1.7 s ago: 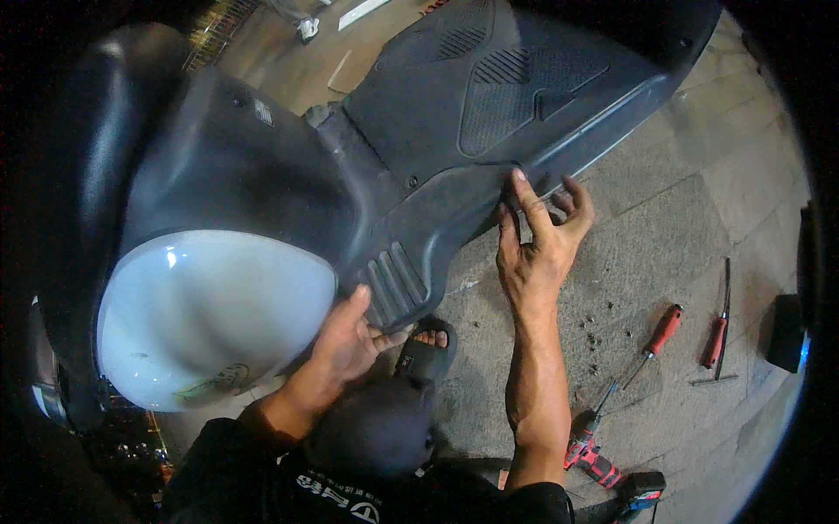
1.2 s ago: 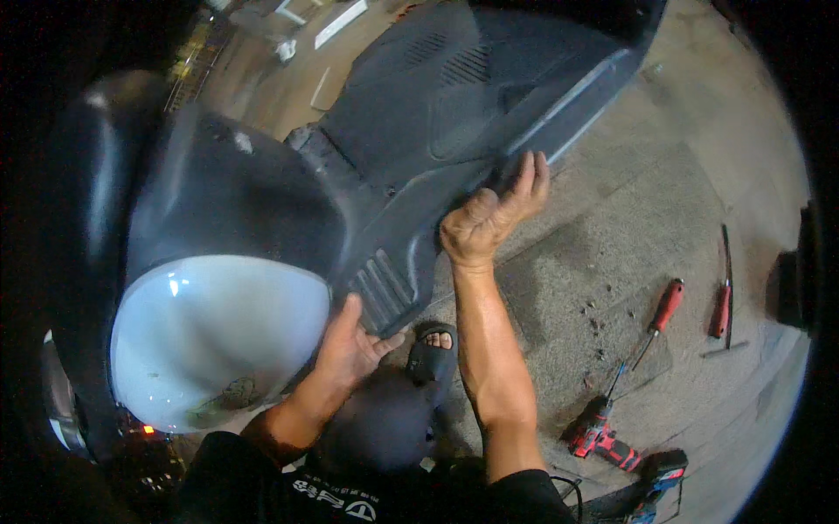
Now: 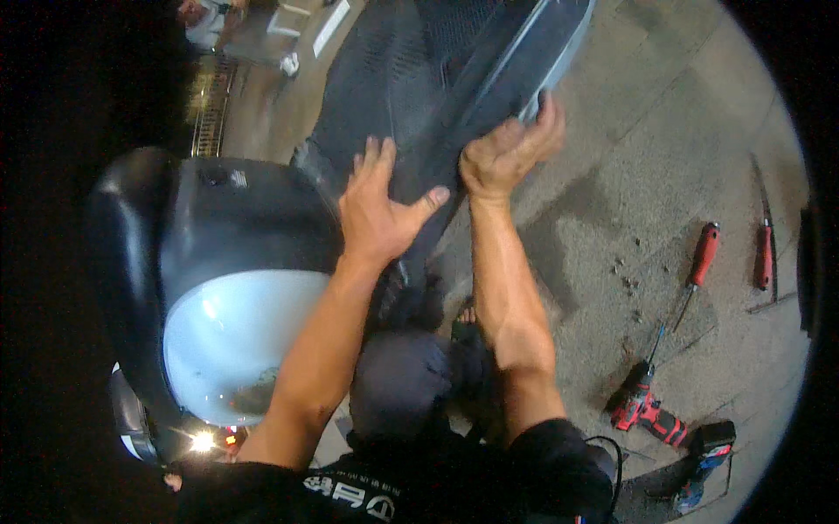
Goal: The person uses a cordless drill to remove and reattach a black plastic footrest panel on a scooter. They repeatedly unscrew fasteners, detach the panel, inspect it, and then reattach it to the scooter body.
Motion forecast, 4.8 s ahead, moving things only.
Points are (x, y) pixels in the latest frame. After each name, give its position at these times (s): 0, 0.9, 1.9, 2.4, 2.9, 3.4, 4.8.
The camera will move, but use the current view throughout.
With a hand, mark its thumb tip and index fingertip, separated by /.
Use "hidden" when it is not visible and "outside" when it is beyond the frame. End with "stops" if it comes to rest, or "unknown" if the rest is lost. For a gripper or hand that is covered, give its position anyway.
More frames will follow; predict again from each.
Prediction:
black plastic footrest panel: (417, 233) (401, 239) (389, 227) stops
red and black cordless drill: (638, 403) (638, 403) (633, 408) (660, 417) (593, 360) (586, 353) (549, 317)
small metal screw: hidden hidden (632, 307) (596, 290) (548, 271) (490, 248) (461, 200)
left hand: (440, 194)/(383, 141) (433, 185)/(378, 135) (622, 306)/(632, 296) (601, 287)/(598, 280) (474, 270)/(484, 265) (478, 245)/(500, 234) (448, 199)/(465, 193)
right hand: (511, 119)/(545, 95) (670, 287)/(676, 275) (649, 411)/(659, 390) (644, 421)/(655, 402) (567, 389)/(564, 369) (555, 380)/(556, 361) (515, 350)/(515, 334)

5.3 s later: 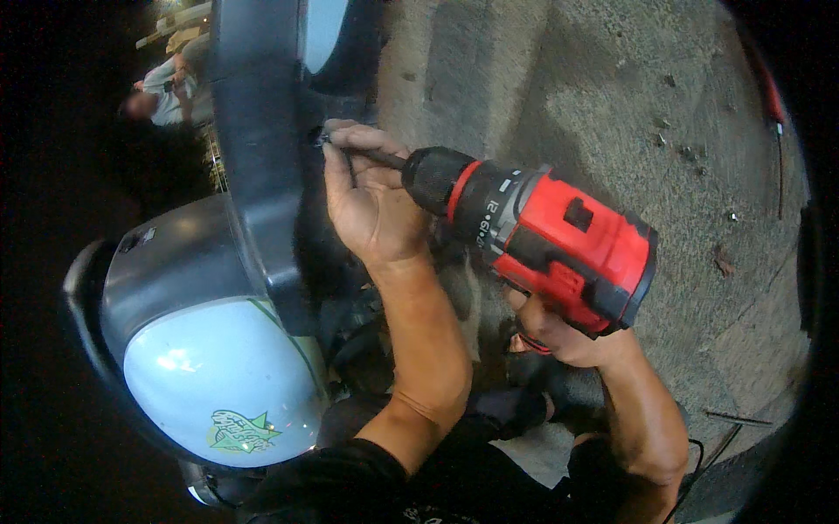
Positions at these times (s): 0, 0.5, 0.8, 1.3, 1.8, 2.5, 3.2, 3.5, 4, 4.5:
black plastic footrest panel: (288, 196) (288, 196) (288, 196) (288, 196) (288, 196) (297, 212) stops
red and black cordless drill: (553, 238) (555, 222) (550, 206) (517, 250) (502, 229) (474, 257) (525, 186) (485, 248) (447, 295) (402, 327)
small metal screw: (324, 136) (324, 133) (322, 137) (322, 137) (314, 136) stops
left hand: (319, 146)/(323, 129) (316, 142)/(319, 123) (317, 146)/(318, 128) (318, 149)/(318, 125) (213, 192)/(188, 177) (297, 112)/(224, 85) stops
right hand: (515, 320)/(505, 290) (518, 293)/(513, 270) (528, 294)/(522, 246) (503, 313)/(496, 234) (503, 306)/(488, 237) (460, 320)/(468, 241) (492, 279)/(483, 215) (496, 284)/(474, 208) (483, 325)/(472, 183) (476, 325)/(441, 226)

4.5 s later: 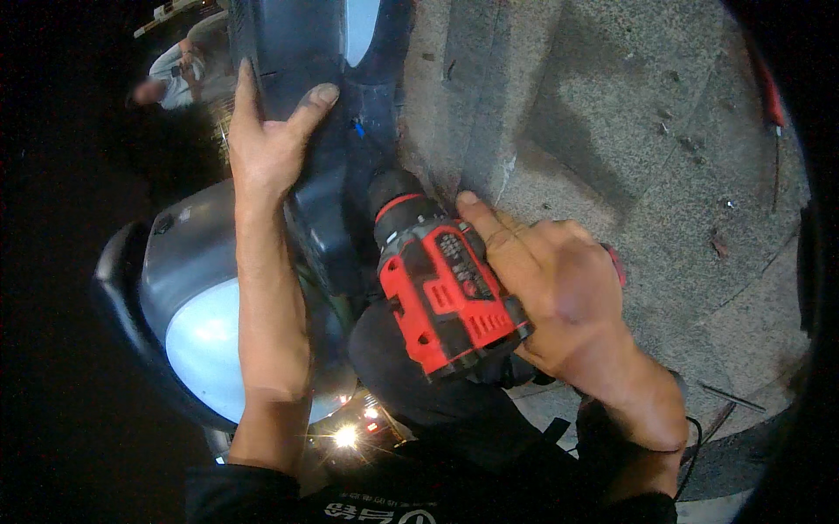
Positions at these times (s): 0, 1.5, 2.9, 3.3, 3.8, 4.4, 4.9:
black plastic footrest panel: (330, 190) (328, 190) (327, 190) (328, 188) (329, 194) (360, 181) (377, 189)
red and black cordless drill: (439, 286) (469, 269) (504, 237) (509, 230) (501, 236) (557, 197) (589, 259)
left hand: (330, 93)/(255, 69) (332, 92)/(268, 61) (332, 93)/(276, 60) (332, 92)/(273, 60) (333, 97)/(263, 67) (351, 83)/(259, 59) (341, 318)/(408, 275)
right hand: (499, 285)/(472, 203) (519, 270)/(526, 234) (492, 275)/(502, 227) (488, 273)/(497, 217) (493, 272)/(508, 218) (542, 238)/(517, 190) (561, 289)/(560, 223)

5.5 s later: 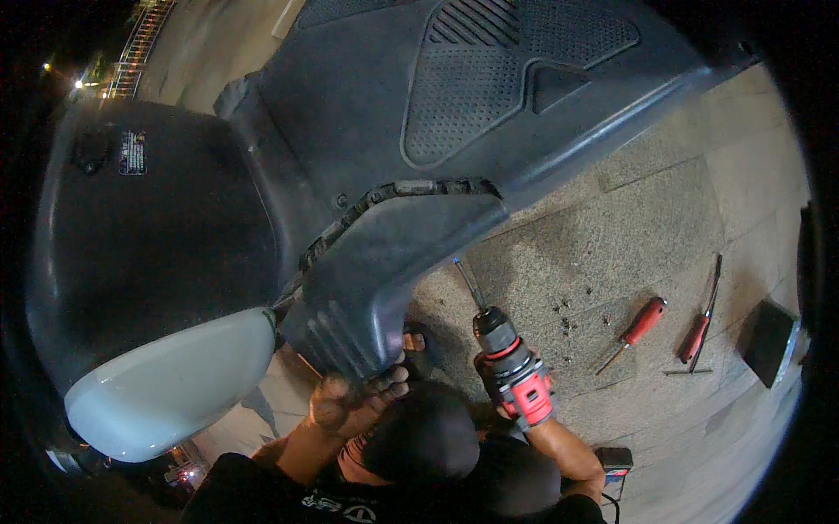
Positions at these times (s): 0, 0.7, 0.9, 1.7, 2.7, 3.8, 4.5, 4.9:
black plastic footrest panel: (374, 269) (429, 313) (422, 333) (433, 349) (468, 356) (424, 340) (403, 363) (400, 381)
red and black cordless drill: (514, 377) (529, 381) (534, 386) (547, 387) (557, 388) (547, 387) (522, 422) (519, 440)
left hand: (322, 375)/(381, 347) (366, 397)/(381, 380) (357, 411)/(370, 398) (373, 422)/(383, 415) (405, 408)/(411, 407) (353, 396)/(365, 390) (341, 384)/(353, 377) (330, 391)/(344, 384)
right hand: (474, 369)/(488, 350) (499, 377)/(504, 354) (497, 386)/(504, 363) (519, 389)/(523, 367) (533, 418)/(533, 396) (537, 430)/(535, 407) (492, 404)/(500, 380) (485, 418)/(493, 399)

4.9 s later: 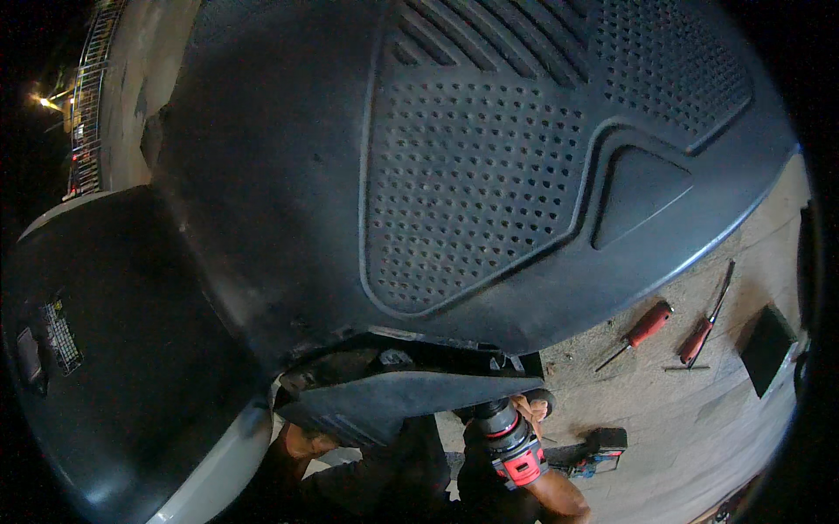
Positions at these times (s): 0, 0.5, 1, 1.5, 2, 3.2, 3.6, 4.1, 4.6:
black plastic footrest panel: (393, 396) (382, 402) (383, 398) (371, 320) (365, 322) (423, 373) (442, 415) (431, 407) (415, 394)
red and black cordless drill: (511, 448) (511, 445) (511, 439) (525, 387) (534, 371) (534, 472) stops
left hand: (327, 418)/(340, 402) (323, 429)/(336, 408) (318, 426)/(333, 401) (318, 402)/(346, 371) (322, 398)/(356, 368) (326, 412)/(339, 350) (341, 417)/(354, 363) (344, 402)/(340, 361) (353, 399)/(353, 345)
right hand: (478, 426)/(486, 406) (475, 422)/(482, 402) (470, 428)/(479, 404) (482, 412)/(490, 390) (493, 400)/(498, 379) (564, 379)/(563, 368) (516, 445)/(516, 435) (507, 437)/(508, 431) (491, 420)/(488, 415)

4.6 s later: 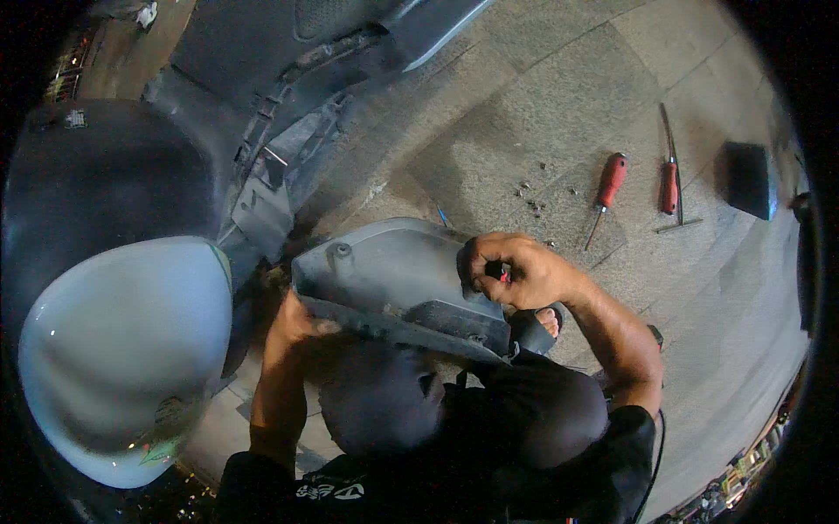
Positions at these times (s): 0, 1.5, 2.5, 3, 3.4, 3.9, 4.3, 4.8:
black plastic footrest panel: (397, 288) (443, 226) (409, 242) stops
red and black cordless drill: (503, 275) (540, 274) (532, 270) (523, 259) (513, 253) (511, 252) (508, 266) (516, 261)
left hand: (338, 329)/(328, 269) (398, 202)/(406, 178) (394, 239)/(393, 211) (380, 229)/(370, 197) (381, 228)/(385, 198) (379, 225)/(383, 199) (382, 238)/(385, 202) (377, 237)/(372, 196)
right hand: (486, 284)/(480, 277) (501, 287)/(491, 263) (510, 302)/(516, 276) (505, 286)/(507, 262) (495, 284)/(499, 250) (494, 282)/(498, 250) (513, 285)/(510, 242) (521, 277)/(516, 238)

